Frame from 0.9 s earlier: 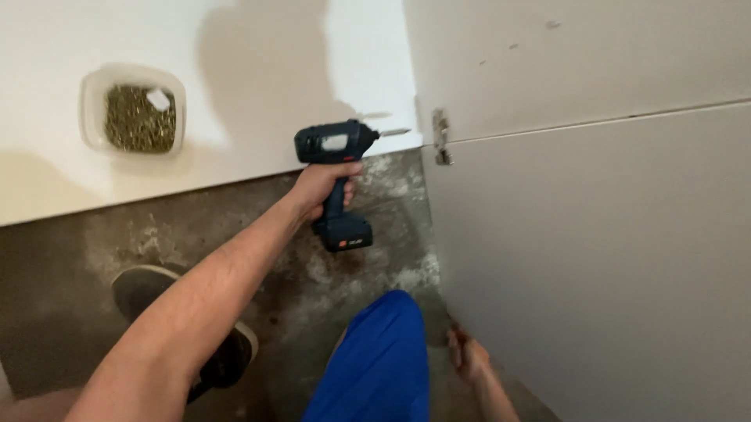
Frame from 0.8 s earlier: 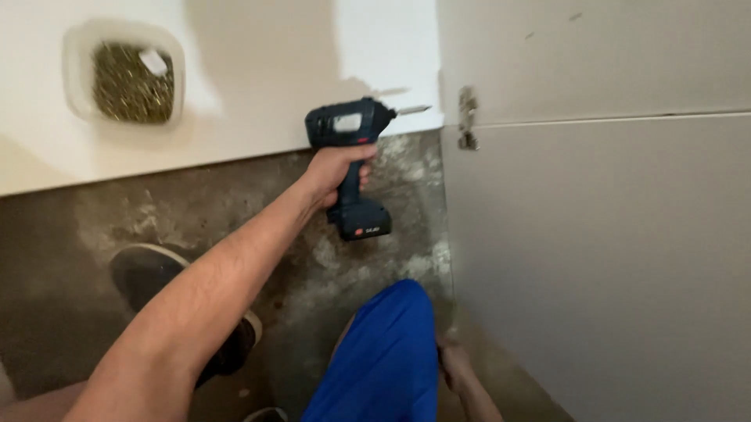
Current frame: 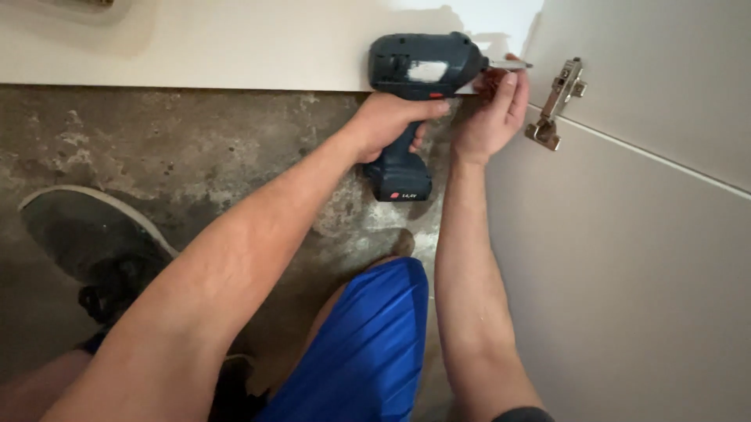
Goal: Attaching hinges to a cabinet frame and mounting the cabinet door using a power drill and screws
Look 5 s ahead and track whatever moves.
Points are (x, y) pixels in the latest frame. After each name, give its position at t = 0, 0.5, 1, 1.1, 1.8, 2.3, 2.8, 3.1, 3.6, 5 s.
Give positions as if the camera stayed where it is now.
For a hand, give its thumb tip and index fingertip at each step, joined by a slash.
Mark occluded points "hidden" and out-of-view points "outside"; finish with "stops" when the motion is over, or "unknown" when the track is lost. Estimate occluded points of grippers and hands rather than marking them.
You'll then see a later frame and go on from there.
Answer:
dark blue cordless drill: (417, 88) (421, 91) (429, 82) (423, 88) (458, 101) (459, 100) (464, 97) (464, 95) (462, 97) (382, 123)
left hand: (448, 108)/(429, 128) (449, 112)/(433, 130) (450, 104)/(430, 137) (453, 106)/(431, 137) (481, 101)/(467, 125) (484, 105)/(466, 133) (490, 96)/(477, 88) (491, 96)/(477, 93) (486, 100)/(476, 91) (406, 135)/(392, 119)
right hand: (512, 78)/(504, 68) (491, 78)/(510, 60) (498, 67)/(521, 51) (497, 75)/(522, 57) (492, 87)/(551, 71) (497, 91)/(555, 74) (501, 91)/(542, 70) (501, 92)/(532, 69) (510, 98)/(526, 71) unknown

